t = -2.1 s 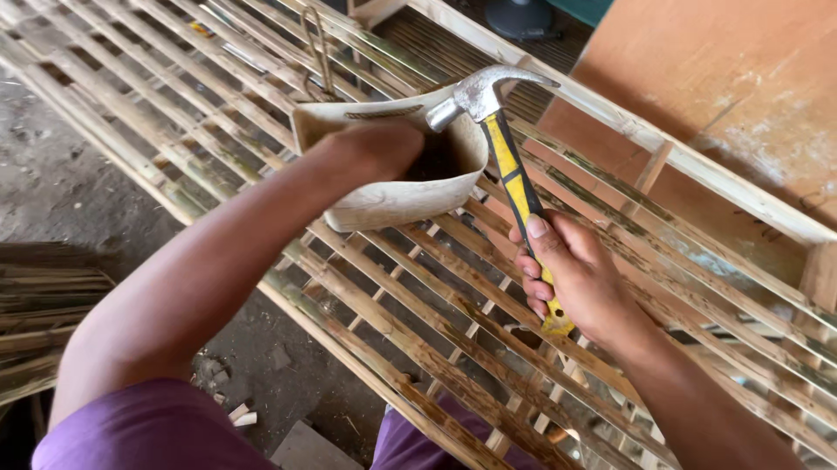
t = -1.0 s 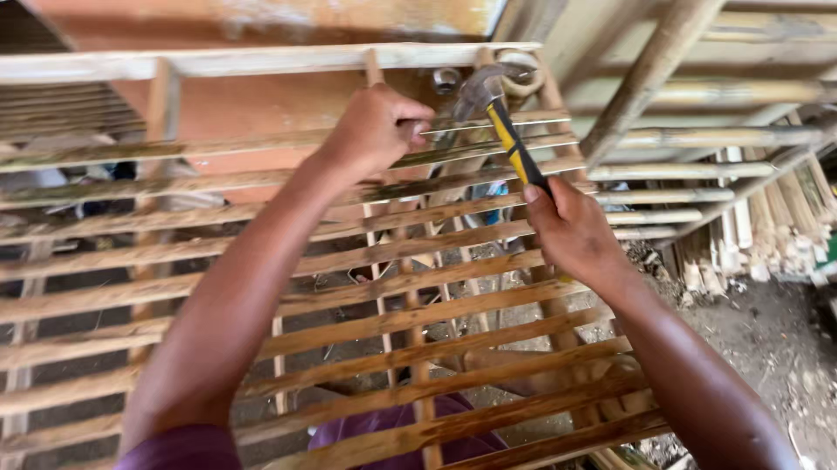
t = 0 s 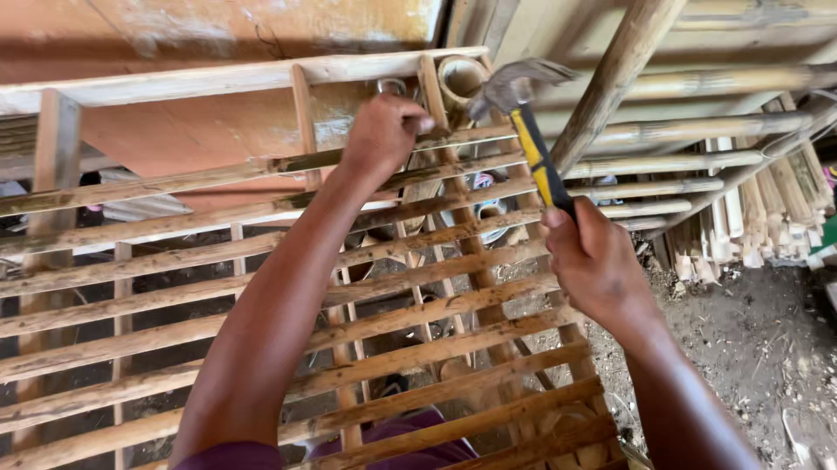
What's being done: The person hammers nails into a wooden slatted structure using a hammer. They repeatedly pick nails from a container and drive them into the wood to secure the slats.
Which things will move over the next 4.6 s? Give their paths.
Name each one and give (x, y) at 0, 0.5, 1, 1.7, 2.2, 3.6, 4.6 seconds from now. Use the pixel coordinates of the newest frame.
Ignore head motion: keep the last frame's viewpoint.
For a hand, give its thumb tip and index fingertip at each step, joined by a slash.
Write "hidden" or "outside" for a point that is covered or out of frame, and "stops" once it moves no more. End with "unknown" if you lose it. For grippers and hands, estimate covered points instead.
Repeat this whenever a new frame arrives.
claw hammer with yellow and black handle: (540, 163) (566, 158) (672, 144) (466, 173) (171, 343) (374, 218) (416, 219)
left hand: (421, 109)/(422, 113) (398, 128)/(384, 169) (398, 136)/(383, 168) (391, 131)/(377, 151) outside (281, 186)/(288, 180) (348, 170)/(349, 178)
right hand: (554, 202)/(550, 227) (566, 247)/(553, 258) (624, 217)/(594, 219) (492, 228)/(486, 247) (211, 373)/(228, 393) (382, 266)/(394, 270) (423, 261)/(422, 278)

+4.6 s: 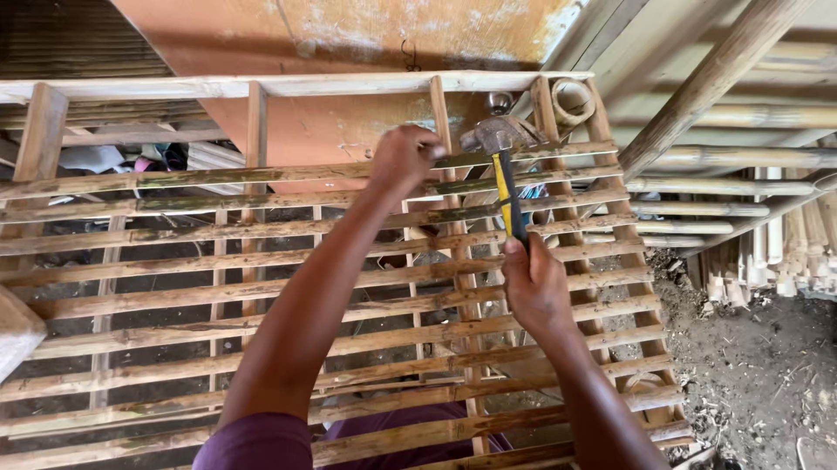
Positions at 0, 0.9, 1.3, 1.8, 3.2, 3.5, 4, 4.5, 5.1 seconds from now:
claw hammer with yellow and black handle: (507, 196) (503, 174) (392, 232) (199, 307) (316, 210) (301, 214) (316, 217) (298, 211) (311, 177)
left hand: (437, 147)/(435, 155) (415, 132)/(407, 158) (294, 167)/(294, 162) (63, 321)/(75, 316) (271, 180)/(272, 175) (272, 179)/(273, 178) (247, 139)/(231, 169) (253, 139)/(244, 163) (226, 124)/(217, 152)
right hand: (513, 235)/(505, 252) (512, 207)/(516, 223) (412, 277)/(412, 299) (238, 347)/(256, 364) (319, 261)/(329, 277) (310, 257)/(328, 274) (319, 266)/(324, 286) (316, 253)/(328, 276) (328, 243)/(331, 261)

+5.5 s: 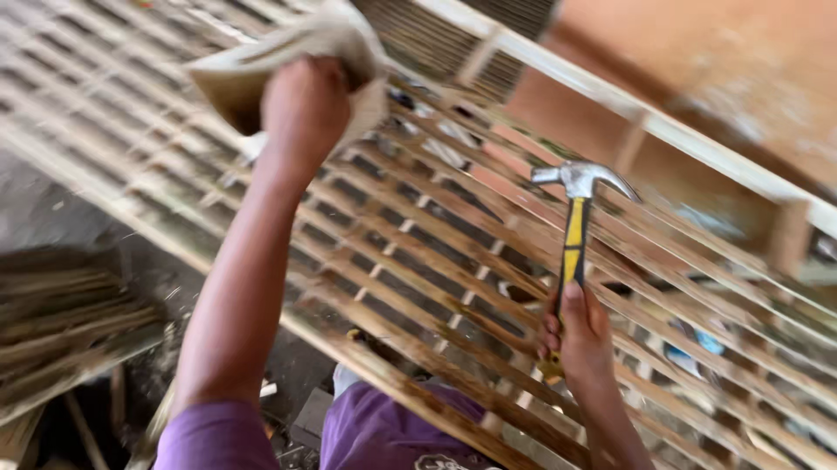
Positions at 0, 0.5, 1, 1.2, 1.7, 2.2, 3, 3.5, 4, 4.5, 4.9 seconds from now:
claw hammer with yellow and black handle: (574, 242) (491, 202) (559, 216) (598, 209) (600, 202) (596, 199) (801, 132) (592, 159) (404, 157) (373, 154) (392, 156)
left hand: (330, 78)/(333, 85) (321, 125)/(317, 129) (445, 119)/(441, 134) (527, 146)/(531, 149) (550, 142)/(555, 135) (541, 139)/(548, 134) (535, 145)/(540, 138) (469, 96)/(485, 81) (266, 114)/(277, 115) (257, 119)/(261, 113) (247, 85)/(256, 95)
right hand: (571, 283)/(551, 303) (497, 240)/(485, 263) (560, 259)/(543, 278) (586, 247)/(586, 266) (601, 247)/(585, 272) (594, 238)/(594, 254) (728, 190)/(691, 203) (595, 209)/(574, 233) (411, 185)/(410, 215) (378, 182)/(379, 211) (397, 188)/(397, 216)

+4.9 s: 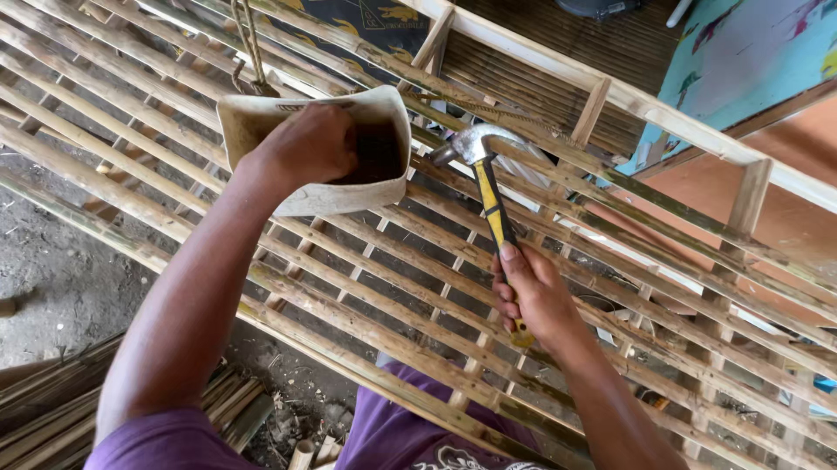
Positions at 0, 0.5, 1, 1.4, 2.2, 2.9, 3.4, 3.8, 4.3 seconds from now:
claw hammer with yellow and black handle: (494, 211) (639, 215) (633, 215) (619, 201) (645, 202) (624, 227) (464, 209) (459, 215) (480, 217)
white plastic nail container: (318, 150) (318, 150) (318, 150) (318, 150) (318, 150) (318, 150) (287, 154) (309, 170) (279, 153)
left hand: (342, 140)/(348, 147) (562, 160)/(572, 164) (579, 155)/(581, 151) (575, 157)/(578, 152) (560, 149)/(573, 135) (531, 188)/(534, 186) (382, 182)/(354, 196) (330, 151)/(335, 153) (290, 162)/(288, 164)
right hand: (503, 247)/(496, 273) (633, 252)/(631, 272) (633, 251)/(623, 279) (626, 252)/(618, 269) (640, 241)/(634, 257) (629, 263)/(607, 285) (481, 253)/(477, 280) (472, 251)/(467, 278) (489, 256)/(481, 279)

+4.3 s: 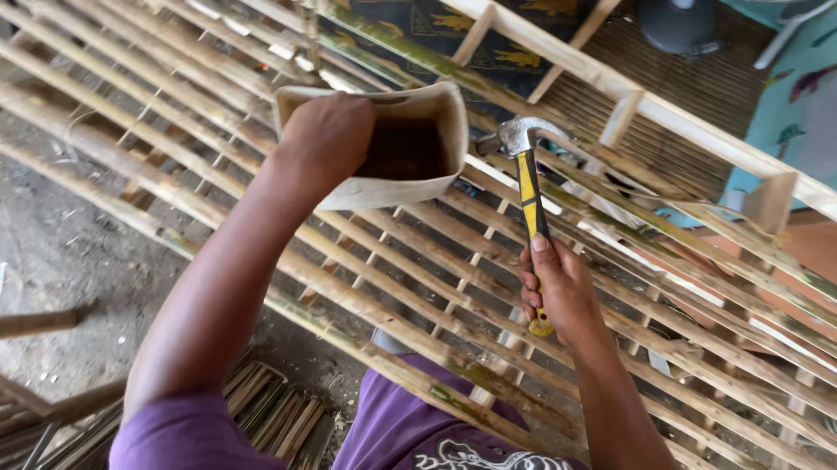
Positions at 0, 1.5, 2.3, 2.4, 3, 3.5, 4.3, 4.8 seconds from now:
claw hammer with yellow and black handle: (531, 202) (611, 192) (667, 190) (670, 189) (667, 170) (637, 210) (583, 223) (585, 236)
white plastic nail container: (377, 144) (377, 144) (377, 144) (377, 144) (377, 144) (377, 144) (383, 149) (410, 141)
left hand: (357, 138)/(353, 141) (573, 155)/(578, 151) (554, 112)/(524, 140) (556, 114)/(526, 140) (545, 103)/(527, 120) (562, 165)/(567, 139) (468, 150)/(464, 107) (415, 154)/(410, 147)
right hand: (538, 239)/(526, 262) (607, 235)/(604, 253) (641, 236)/(621, 253) (633, 219)/(617, 239) (649, 215)/(628, 234) (629, 242)/(603, 257) (583, 258)/(561, 275) (592, 274)/(571, 293)

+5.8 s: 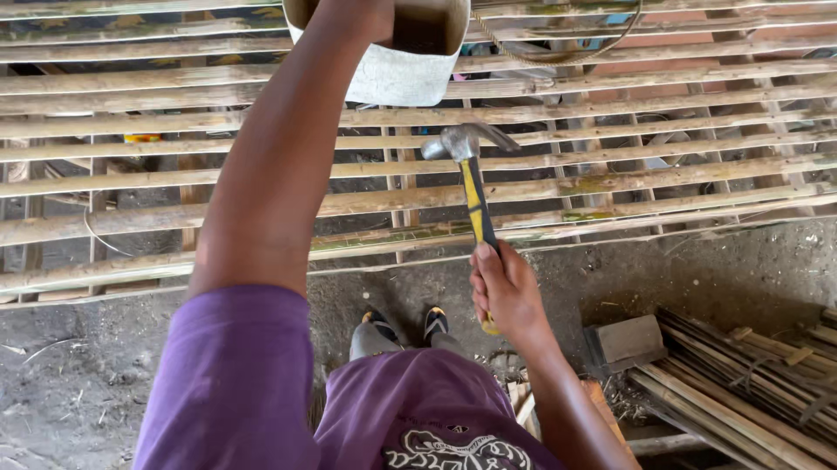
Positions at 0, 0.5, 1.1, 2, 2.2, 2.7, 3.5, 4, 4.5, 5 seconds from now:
claw hammer with yellow and black handle: (476, 206) (462, 208) (423, 265) (414, 250) (413, 258) (382, 249) (380, 234) (486, 178) (531, 177) (516, 165)
white plastic nail container: (386, 42) (386, 42) (386, 42) (386, 42) (386, 42) (386, 42) (386, 42) (338, 56) (419, 78) (443, 78)
left hand: (386, 40)/(385, 31) (365, 33)/(370, 32) (346, 222)/(343, 210) (352, 232)/(350, 221) (329, 236)/(324, 226) (320, 232)/(314, 221) (304, 242)/(298, 234) (409, 68)/(391, 106) (449, 106)/(451, 104) (459, 69)/(469, 74)
right hand: (484, 251)/(477, 272) (470, 256)/(469, 278) (441, 307)/(459, 317) (431, 293)/(446, 301) (434, 315)/(443, 325) (402, 302)/(418, 313) (406, 268)/(421, 285) (488, 219)/(471, 241) (528, 216)/(502, 230) (510, 212)/(490, 233)

